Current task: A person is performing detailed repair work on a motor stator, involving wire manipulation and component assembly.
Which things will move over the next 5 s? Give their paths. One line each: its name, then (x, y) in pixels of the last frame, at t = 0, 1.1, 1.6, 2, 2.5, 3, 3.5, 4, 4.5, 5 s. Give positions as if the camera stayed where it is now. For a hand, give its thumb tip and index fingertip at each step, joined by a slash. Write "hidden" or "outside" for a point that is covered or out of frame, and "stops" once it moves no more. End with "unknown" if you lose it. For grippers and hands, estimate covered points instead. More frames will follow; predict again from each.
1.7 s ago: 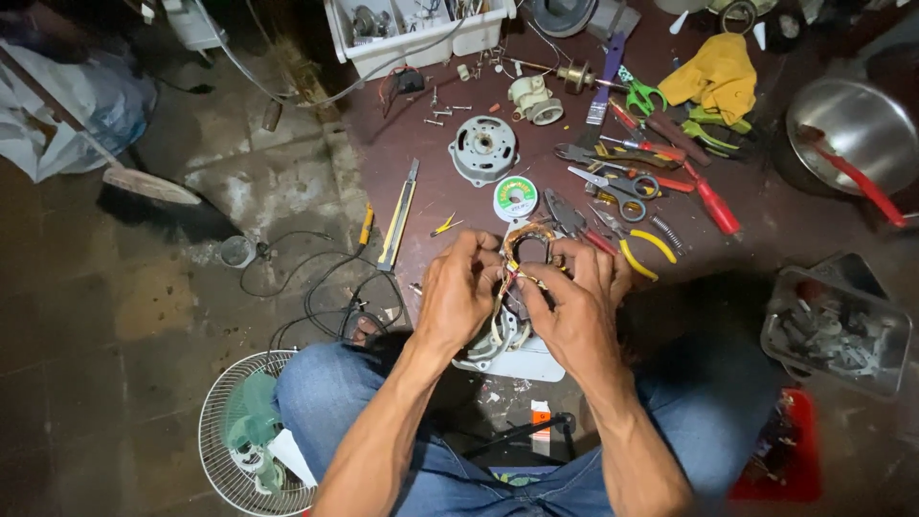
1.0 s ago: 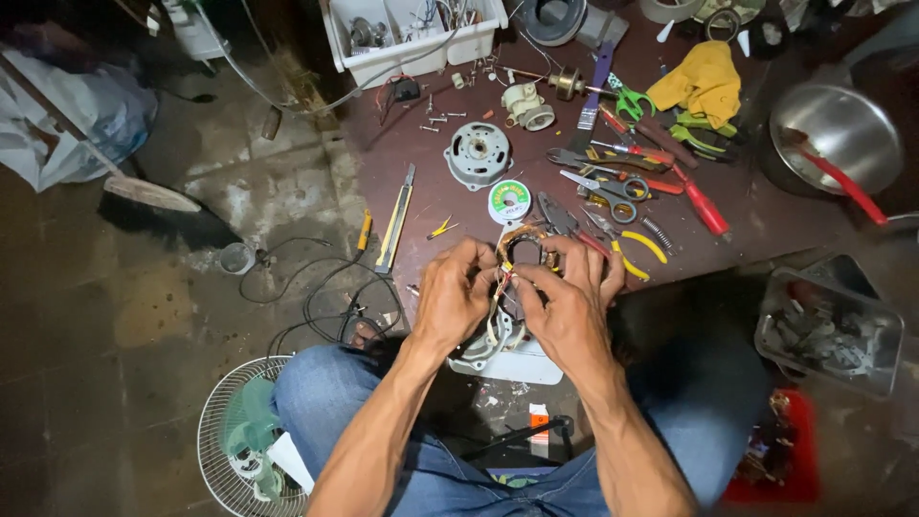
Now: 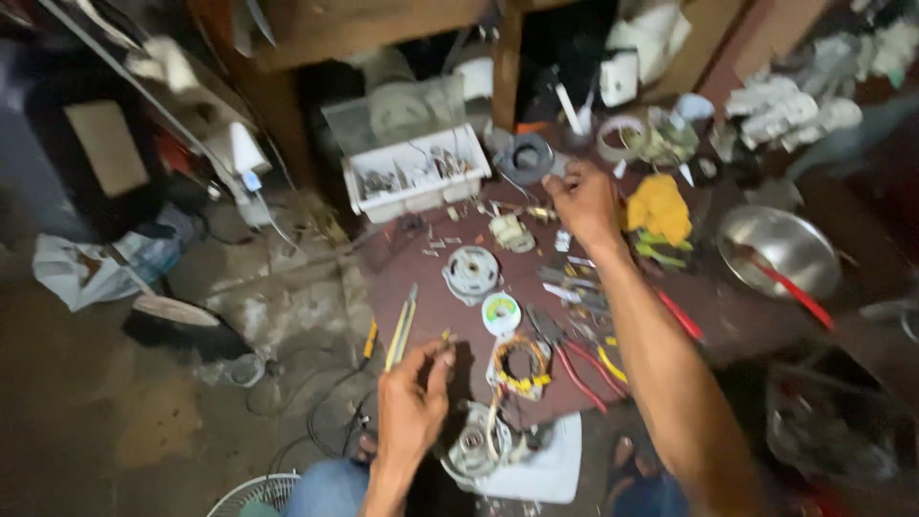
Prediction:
spool of white cord: (527, 158) outside outside outside outside outside outside outside outside outside
yellow utility knife: (402, 327) (402, 327) (402, 327) (402, 327) (402, 327) (402, 327) (402, 327) (401, 321) (386, 335) outside
left hand: (446, 358)/(448, 344) outside outside outside outside outside outside outside outside outside
right hand: (548, 178)/(566, 169) outside outside outside outside (559, 497)/(567, 510) (544, 508)/(546, 514) (377, 369)/(392, 369) (392, 378)/(388, 366) outside

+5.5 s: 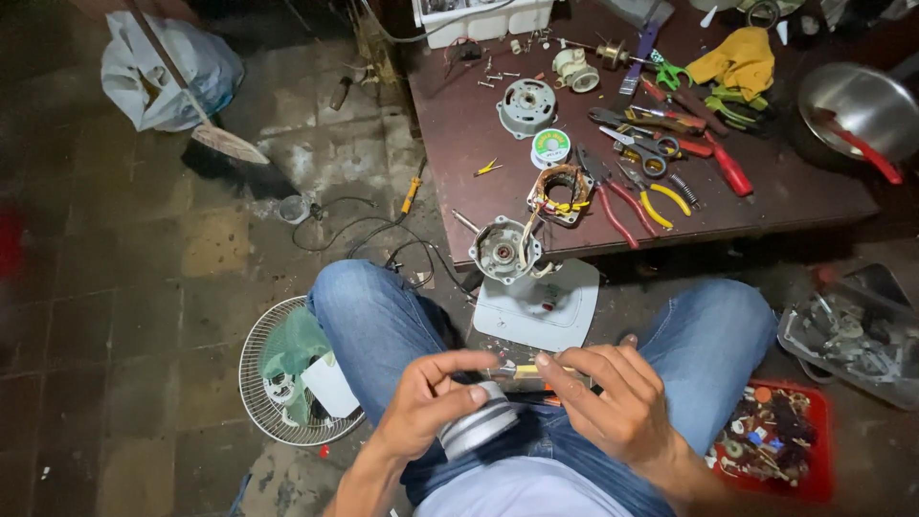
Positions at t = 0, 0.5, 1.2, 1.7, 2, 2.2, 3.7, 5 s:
spool of white cord: (477, 421) (474, 434) (461, 419) (447, 399) (426, 356) (430, 360) outside outside
length of white cord: (488, 373) (503, 387) (479, 365) (423, 316) (393, 289) (461, 296) (703, 260) (520, 355)
yellow utility knife: (531, 371) (529, 381) (572, 229) (454, 139) (473, 149) stops
left hand: (484, 395)/(498, 364) (491, 386)/(501, 391) (479, 380)/(485, 374) (443, 352)/(451, 348) (397, 301)/(411, 301) (416, 300)/(429, 297) (690, 48)/(720, 57) (337, 305)/(347, 304)
right hand: (558, 364)/(539, 359) (541, 378)/(533, 368) (582, 243)/(588, 214) (469, 145)/(464, 136) (446, 269)/(412, 256) (503, 304)/(501, 323) (706, 260)/(678, 263) (711, 363)/(700, 357)

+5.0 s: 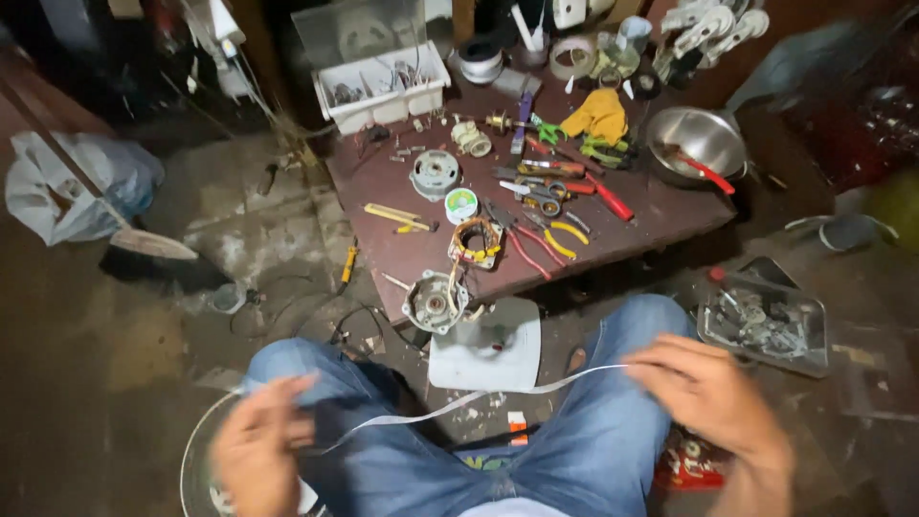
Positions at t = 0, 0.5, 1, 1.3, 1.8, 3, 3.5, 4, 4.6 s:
length of white cord: (467, 399) (531, 386) (498, 391) (511, 386) (490, 396) (497, 406) (498, 428) (508, 392) (508, 387)
left hand: (283, 384)/(294, 381) (500, 396)/(513, 404) (508, 402)/(513, 430) (516, 432)/(527, 427) (503, 407)/(519, 405) (501, 406)/(519, 413) (489, 394)/(502, 410) (514, 414)/(523, 424) (511, 411)/(526, 404)
right hand: (630, 372)/(622, 368) (558, 369)/(554, 369) (506, 380)/(486, 397) (505, 397)/(489, 405) (501, 431)/(511, 462) (499, 440)/(522, 478) (500, 456)/(492, 433) (516, 395)/(508, 389) (517, 392)/(510, 397)

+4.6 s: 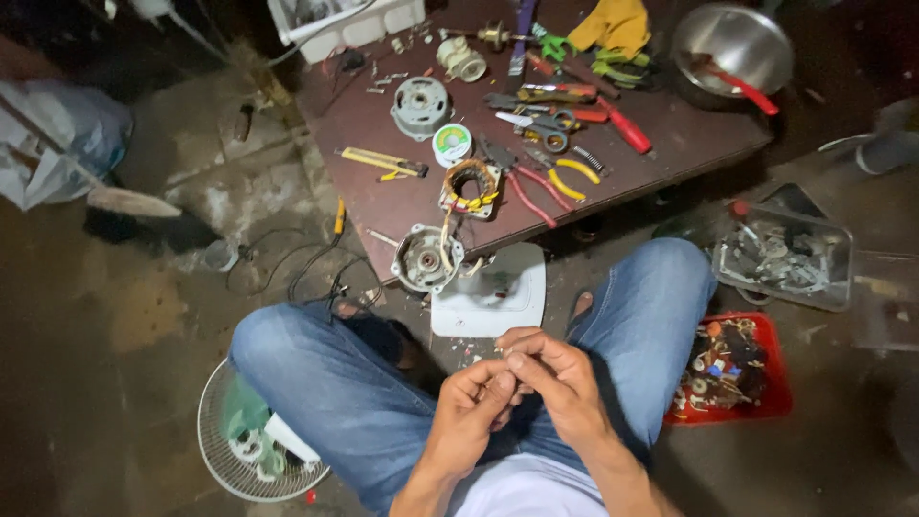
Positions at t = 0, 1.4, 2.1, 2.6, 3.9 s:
length of white cord: (504, 353) (477, 230) (467, 229) (465, 229) (479, 230)
black-handled scissors: (537, 126) hidden hidden hidden (559, 98)
left hand: (508, 379)/(525, 369) (470, 244)/(487, 250) (460, 243)/(477, 246) (458, 243)/(474, 246) (473, 241)/(487, 246)
right hand: (514, 359)/(507, 364) (547, 129)/(536, 136) (535, 131)/(533, 126) (540, 130)/(535, 117) (564, 122)/(585, 94)

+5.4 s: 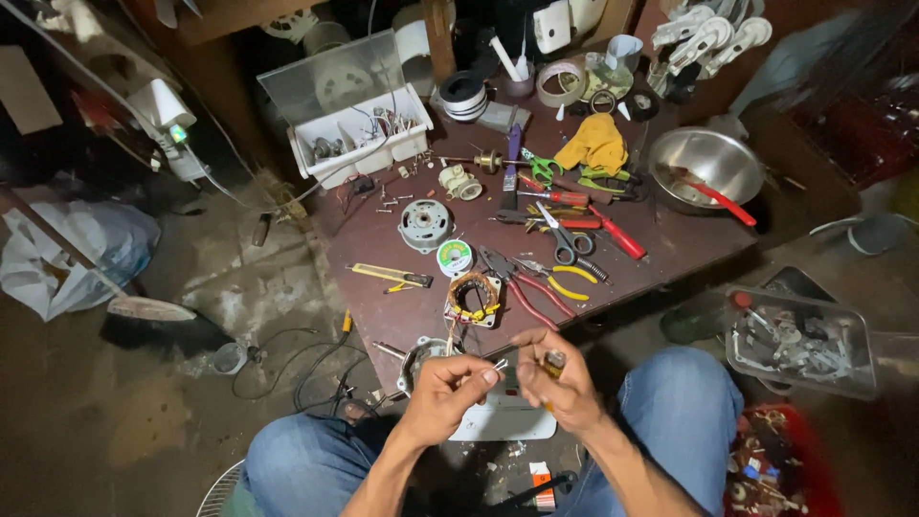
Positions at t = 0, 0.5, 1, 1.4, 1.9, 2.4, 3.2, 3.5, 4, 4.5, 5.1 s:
left hand: (493, 374)/(500, 382) (510, 383)/(518, 391) (505, 384)/(515, 391) (490, 367)/(500, 368) (475, 363)/(486, 355) (483, 369)/(489, 358) (489, 368)/(493, 355) (491, 368)/(495, 356) (501, 376)/(507, 362) stops
right hand: (518, 370)/(512, 348) (519, 367)/(521, 377) (520, 375)/(510, 357) (518, 369)/(513, 358) (542, 346)/(532, 341) (551, 350)/(548, 310) (539, 345)/(526, 357) (545, 361)/(524, 350) (548, 365)/(539, 359) stops

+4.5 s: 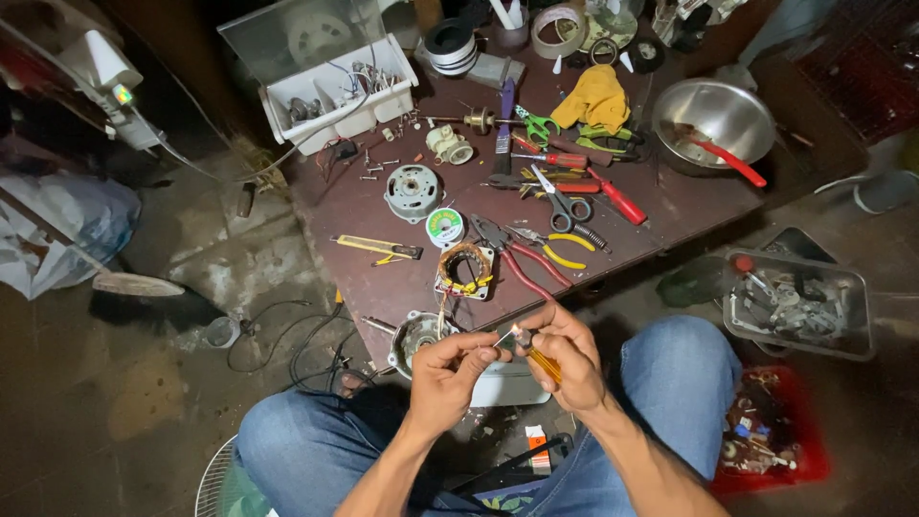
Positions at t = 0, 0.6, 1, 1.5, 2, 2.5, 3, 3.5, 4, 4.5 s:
length of white cord: (504, 337) (503, 337) (506, 342) (508, 347) (512, 344) (508, 350) (501, 356) (506, 365) (553, 373) (500, 351)
orange lighter: (543, 360) (544, 359) (567, 344) (560, 350) (568, 344) (562, 350) (546, 224) (554, 232) stops
left hand: (494, 351)/(498, 339) (493, 351)/(499, 338) (496, 354)/(499, 341) (497, 355)/(503, 344) (496, 353)/(505, 346) (498, 357)/(508, 348) (480, 348)/(500, 348) (487, 370)/(502, 356) (540, 402)/(546, 396) (504, 366)/(497, 343)
right hand: (537, 338)/(526, 333) (540, 335)/(526, 328) (524, 348)/(525, 312) (521, 341)/(518, 339) (540, 342)/(519, 303) (513, 345)/(513, 341) (542, 232)/(541, 206) (506, 375)/(503, 370) (569, 291)/(568, 286) (518, 353)/(525, 336)

